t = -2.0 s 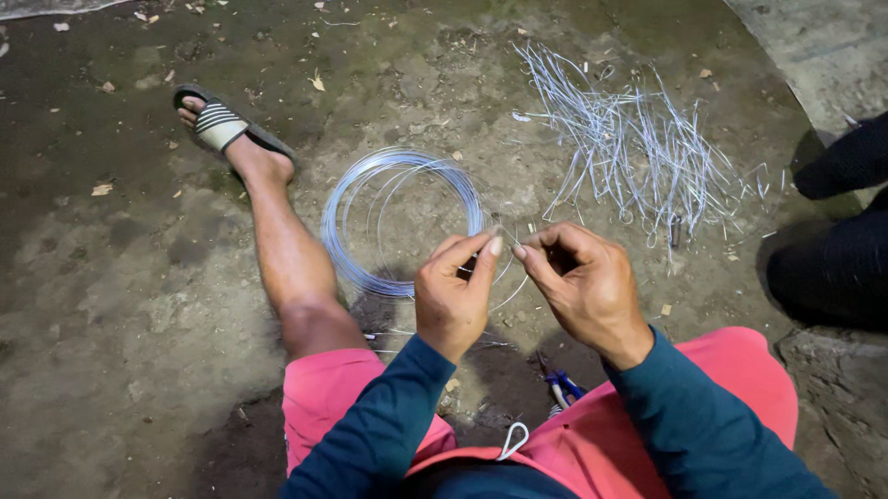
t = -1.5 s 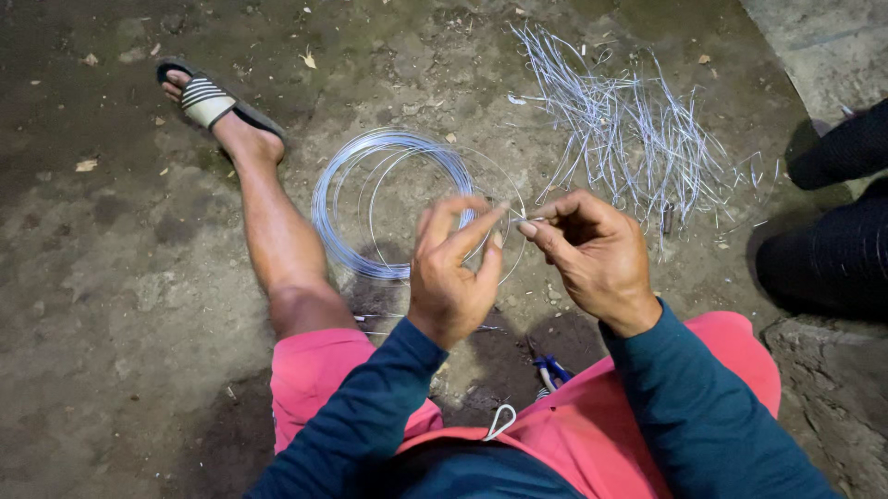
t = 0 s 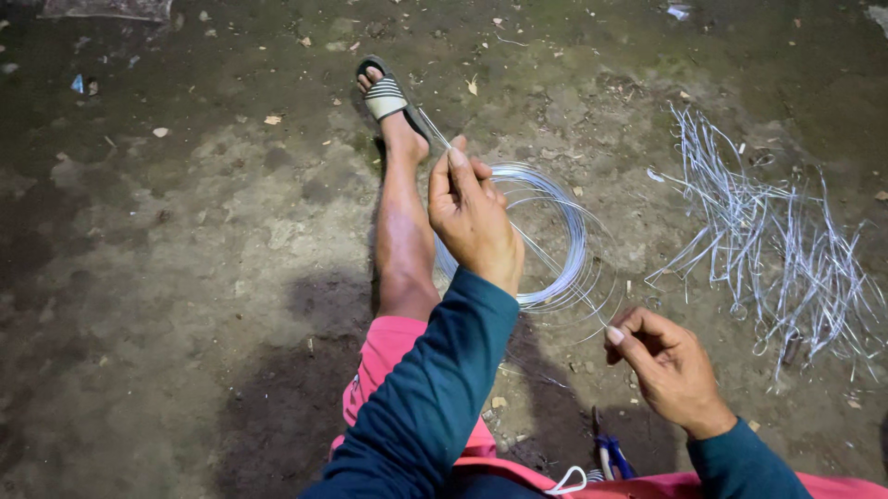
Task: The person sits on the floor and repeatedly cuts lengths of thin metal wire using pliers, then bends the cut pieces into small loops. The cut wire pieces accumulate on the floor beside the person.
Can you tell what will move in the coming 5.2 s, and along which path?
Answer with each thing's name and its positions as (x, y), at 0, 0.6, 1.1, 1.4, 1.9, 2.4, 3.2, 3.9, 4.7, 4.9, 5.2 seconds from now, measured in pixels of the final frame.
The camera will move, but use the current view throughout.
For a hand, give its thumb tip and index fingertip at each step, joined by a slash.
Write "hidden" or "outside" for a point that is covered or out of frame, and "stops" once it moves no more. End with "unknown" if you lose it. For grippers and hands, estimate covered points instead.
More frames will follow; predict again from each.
thin doubled metal wire piece: (524, 237) (524, 242) (524, 240) (511, 242) (521, 241) (516, 232) (536, 260) (629, 359) (639, 358) (633, 355) (652, 354)
left hand: (455, 156)/(466, 140) (445, 153)/(454, 135) (443, 150)/(453, 134) (430, 159)/(435, 146) (445, 156)/(457, 145) (448, 153)/(458, 135) (617, 359)/(618, 337) (612, 367)/(617, 359) (627, 370)/(638, 358) (628, 360)/(631, 352) (634, 360)/(639, 349)
right hand: (613, 335)/(617, 351) (618, 342)/(623, 357) (621, 340)/(627, 355) (629, 337)/(631, 328) (616, 327)/(608, 334) (618, 332)/(600, 333) (635, 332)/(630, 331) (634, 372)/(631, 377) (650, 366)/(637, 372) (672, 349)/(657, 368) (679, 358)/(664, 361)

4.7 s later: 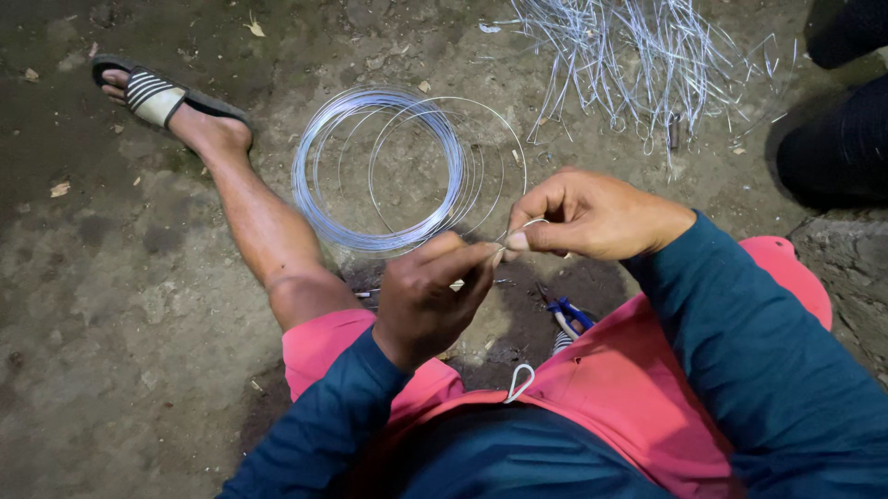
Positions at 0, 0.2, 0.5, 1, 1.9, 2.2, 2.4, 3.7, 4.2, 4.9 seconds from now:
thin doubled metal wire piece: (502, 245) (497, 245) (517, 232) (490, 223) (492, 247) (484, 232) (476, 221) (500, 248) (500, 259) (480, 244)
left hand: (493, 266)/(495, 250) (487, 258)/(487, 248) (494, 253)/(494, 239) (472, 241)/(478, 235) (476, 263)/(481, 255) (473, 247)/(474, 239) (460, 232)/(460, 222) (484, 261)/(485, 255) (484, 268)/(487, 263) (468, 255)/(468, 248)
right hand: (518, 246)/(514, 255) (533, 215)/(532, 239) (547, 218)/(538, 226) (531, 214)/(514, 211) (507, 228)/(505, 217) (496, 234)/(485, 235) (498, 266)/(488, 253) (503, 241)/(491, 245) (514, 248)/(510, 242) (502, 263)/(499, 259)

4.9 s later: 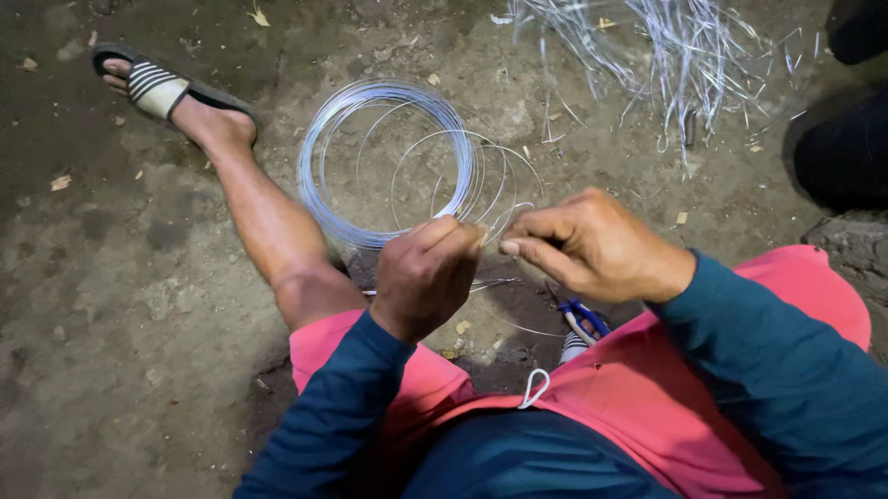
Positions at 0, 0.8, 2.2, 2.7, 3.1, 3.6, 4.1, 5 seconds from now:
thin doubled metal wire piece: (493, 233) (488, 228) (490, 222) (511, 251) (488, 230) (486, 238) (460, 205) (471, 201)
left hand: (479, 244)/(480, 237) (473, 232)/(474, 224) (472, 227)/(471, 218) (497, 261)/(500, 249) (477, 240)/(478, 235) (477, 232)/(482, 225) (449, 169)/(454, 177) (455, 172)/(460, 176)
right hand: (515, 252)/(511, 248) (505, 253)/(499, 261) (507, 253)/(505, 260) (523, 221)/(518, 219) (494, 239)/(483, 252) (498, 257)/(503, 259) (468, 205)/(462, 214) (494, 214)/(483, 223)

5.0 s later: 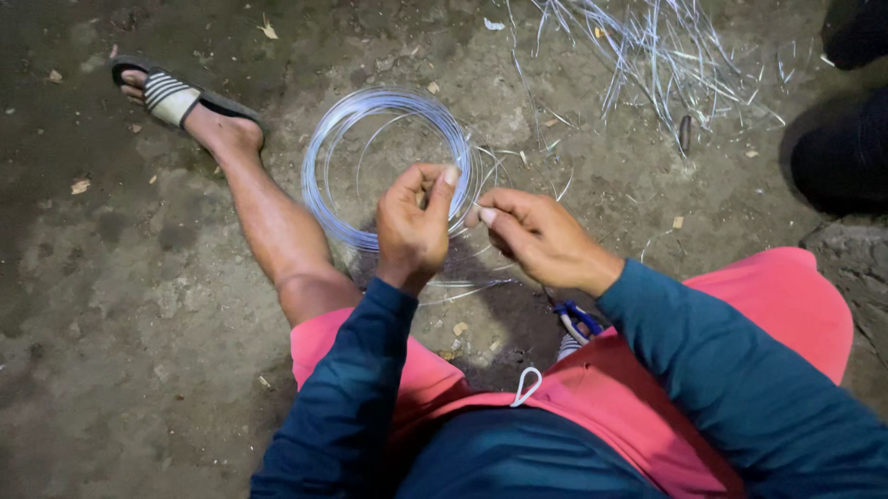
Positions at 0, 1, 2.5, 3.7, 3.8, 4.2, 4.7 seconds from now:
thin doubled metal wire piece: (469, 202) (603, 140) (370, 225) (344, 221) (379, 186) (399, 209) (395, 204)
blue and white handled pliers: (568, 310) (568, 310) (568, 310) (568, 310) (568, 310) (549, 304) (547, 303)
left hand: (452, 174)/(458, 178) (412, 257)/(412, 257) (428, 288)/(431, 292) (374, 284)/(373, 287) (386, 282)/(385, 285) (396, 292)/(397, 279) (391, 299)/(395, 290)
right hand: (491, 215)/(481, 224) (686, 73)/(691, 101) (464, 277)/(442, 250) (545, 223)/(550, 204) (566, 248)/(572, 233) (565, 329)/(573, 319) (573, 317)/(582, 299)

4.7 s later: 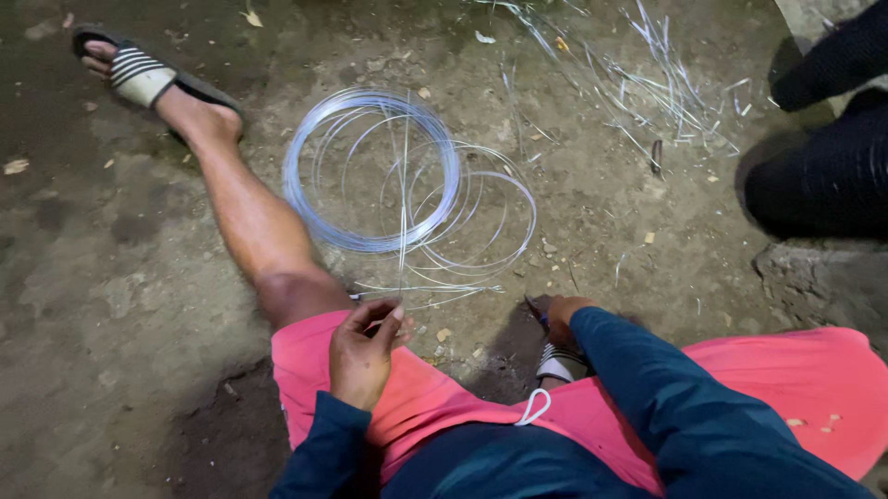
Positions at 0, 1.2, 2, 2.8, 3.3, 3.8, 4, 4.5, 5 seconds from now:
thin doubled metal wire piece: (404, 215) (508, 217) (502, 209) (518, 212) (478, 188) (550, 196) (553, 191) (508, 212) (515, 211)
blue and white handled pliers: (542, 317) (461, 331) (465, 332) (466, 333) (491, 290) (526, 260) (530, 261) (494, 321) (480, 328)
left hand: (397, 311)/(399, 302) (423, 318)/(415, 304) (429, 319)/(421, 313) (430, 320)/(423, 315) (429, 313)/(424, 303) (463, 317)/(468, 312) (469, 317)/(479, 319) (428, 305)/(434, 311) (431, 305)/(438, 313)
right hand: (558, 333)/(564, 315) (466, 350)/(456, 360) (465, 353)/(475, 372) (465, 353)/(469, 370) (476, 315)/(474, 322) (489, 283)/(497, 283) (489, 281)/(498, 281) (494, 340)/(495, 328) (482, 350)/(482, 331)

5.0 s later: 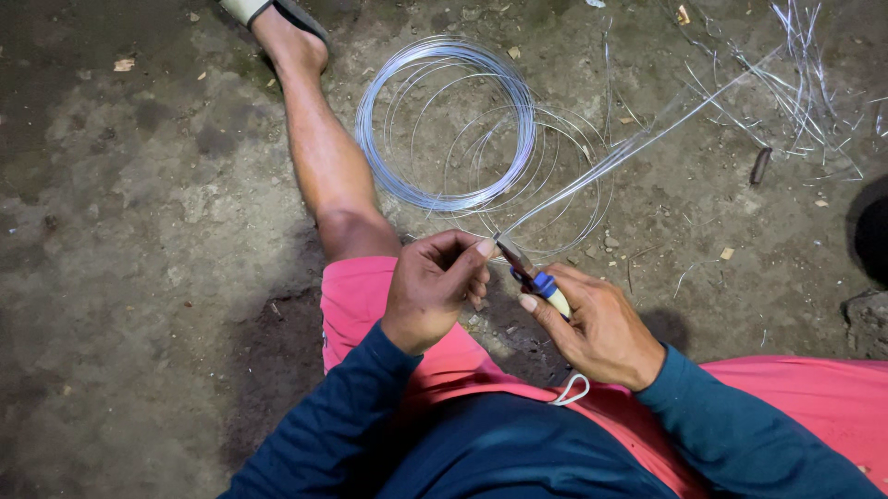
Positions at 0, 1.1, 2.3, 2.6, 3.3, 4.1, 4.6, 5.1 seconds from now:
thin doubled metal wire piece: (604, 166) (577, 146) (560, 136) (550, 134) (570, 137) (565, 134) (573, 130) (579, 131)
right hand: (529, 304)/(531, 287) (531, 299)/(540, 294) (525, 306)/(533, 297) (526, 310)/(527, 293) (526, 308)/(524, 287) (523, 306)/(529, 301) stops

